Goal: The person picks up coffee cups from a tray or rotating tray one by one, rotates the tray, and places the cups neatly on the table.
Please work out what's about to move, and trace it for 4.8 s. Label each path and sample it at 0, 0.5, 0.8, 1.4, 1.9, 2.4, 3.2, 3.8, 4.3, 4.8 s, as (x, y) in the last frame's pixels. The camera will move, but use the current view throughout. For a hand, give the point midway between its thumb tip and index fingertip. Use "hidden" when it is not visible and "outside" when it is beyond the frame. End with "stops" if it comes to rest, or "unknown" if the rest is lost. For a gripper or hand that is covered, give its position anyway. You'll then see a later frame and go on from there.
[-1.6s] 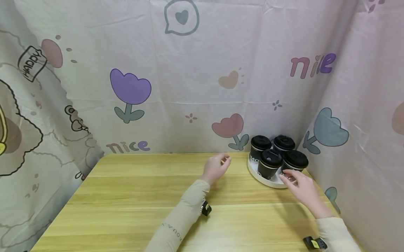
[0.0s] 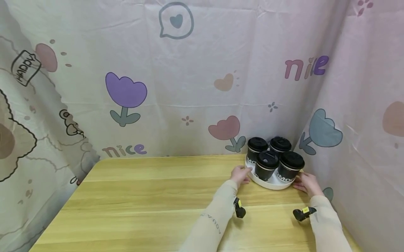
white round rotating tray: (271, 173) (270, 173) (271, 173) (270, 174) (265, 176) (256, 178) (243, 180) (230, 184) (217, 188) (207, 192)
black lidded coffee cup: (290, 166) (290, 166) (290, 166) (290, 168) (284, 169) (275, 171) (261, 173) (249, 176) (236, 180) (225, 184)
black lidded coffee cup: (280, 148) (279, 148) (280, 148) (279, 148) (274, 150) (265, 151) (251, 153) (237, 155) (225, 159) (215, 162)
black lidded coffee cup: (266, 166) (266, 166) (266, 166) (265, 167) (259, 170) (251, 172) (237, 175) (223, 180) (209, 185) (198, 190)
black lidded coffee cup: (256, 150) (256, 150) (256, 150) (255, 150) (250, 152) (241, 153) (227, 156) (214, 159) (200, 163) (190, 167)
left hand: (245, 168) (246, 170) (245, 170) (244, 172) (239, 174) (230, 177) (216, 181) (202, 186) (189, 193) (178, 198)
right hand: (299, 175) (298, 175) (296, 175) (295, 176) (291, 177) (282, 178) (267, 180) (254, 183) (242, 187) (232, 190)

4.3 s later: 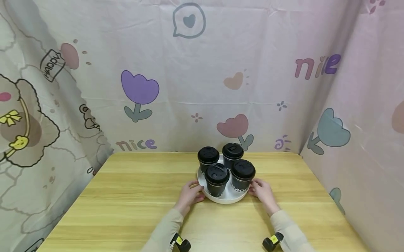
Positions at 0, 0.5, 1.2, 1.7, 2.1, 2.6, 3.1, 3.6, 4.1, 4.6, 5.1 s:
white round rotating tray: (224, 183) (214, 186) (211, 188) stops
black lidded coffee cup: (242, 176) (232, 179) (229, 181) stops
black lidded coffee cup: (232, 155) (223, 158) stops
black lidded coffee cup: (217, 180) (205, 184) (201, 186) stops
black lidded coffee cup: (208, 158) (198, 162) (195, 162) stops
left hand: (197, 186) (186, 191) (183, 192) (182, 192) (181, 192) (175, 176) (171, 167) (175, 169) (182, 174) stops
right hand: (249, 183) (239, 186) (235, 189) (235, 189) (236, 188) (243, 168) (235, 156) (223, 166) (217, 175) (216, 178) (216, 179)

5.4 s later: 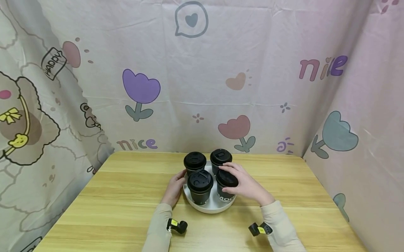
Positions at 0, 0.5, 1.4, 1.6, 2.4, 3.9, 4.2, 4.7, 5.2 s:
black lidded coffee cup: (227, 183) (234, 179) (260, 169) (265, 169) (276, 173) (281, 173) stops
right hand: (217, 180) (225, 174) (254, 162) (260, 161) (270, 163) (276, 163) (276, 163) (277, 157) (275, 148)

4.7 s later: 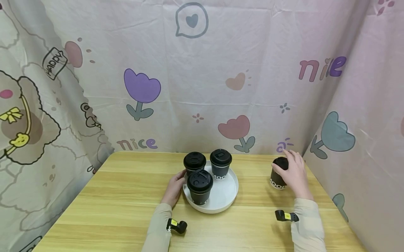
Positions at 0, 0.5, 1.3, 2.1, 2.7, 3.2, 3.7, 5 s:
right hand: (277, 157) (275, 148) (243, 162) (231, 173) unknown

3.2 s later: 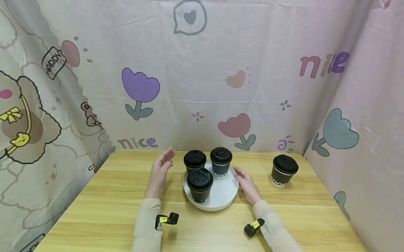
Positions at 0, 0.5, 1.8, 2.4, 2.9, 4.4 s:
black lidded coffee cup: (221, 162) (221, 162) (221, 162) (226, 165) (228, 169) (228, 180)
black lidded coffee cup: (200, 185) (200, 185) (200, 185) (195, 181) (193, 177) (196, 166)
black lidded coffee cup: (195, 162) (195, 162) (196, 162) (200, 159) (204, 158) (218, 157)
left hand: (167, 156) (192, 156) (236, 215) (226, 215) (216, 217) (191, 201)

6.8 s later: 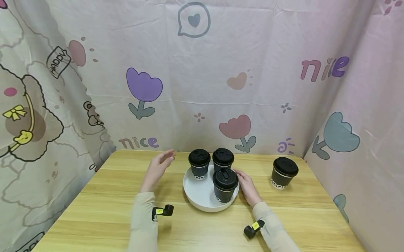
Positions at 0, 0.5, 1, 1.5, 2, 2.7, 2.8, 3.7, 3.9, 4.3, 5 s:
black lidded coffee cup: (225, 185) (225, 185) (225, 185) (225, 185) (225, 185) (225, 185) (225, 185) (225, 184) (225, 184) (229, 181) (248, 170)
left hand: (169, 155) (179, 166) (181, 170) stops
right hand: (231, 174) (231, 173) (231, 173) (236, 171) (245, 156) (226, 162) (222, 167) (216, 179) (216, 179) (221, 175) (242, 163)

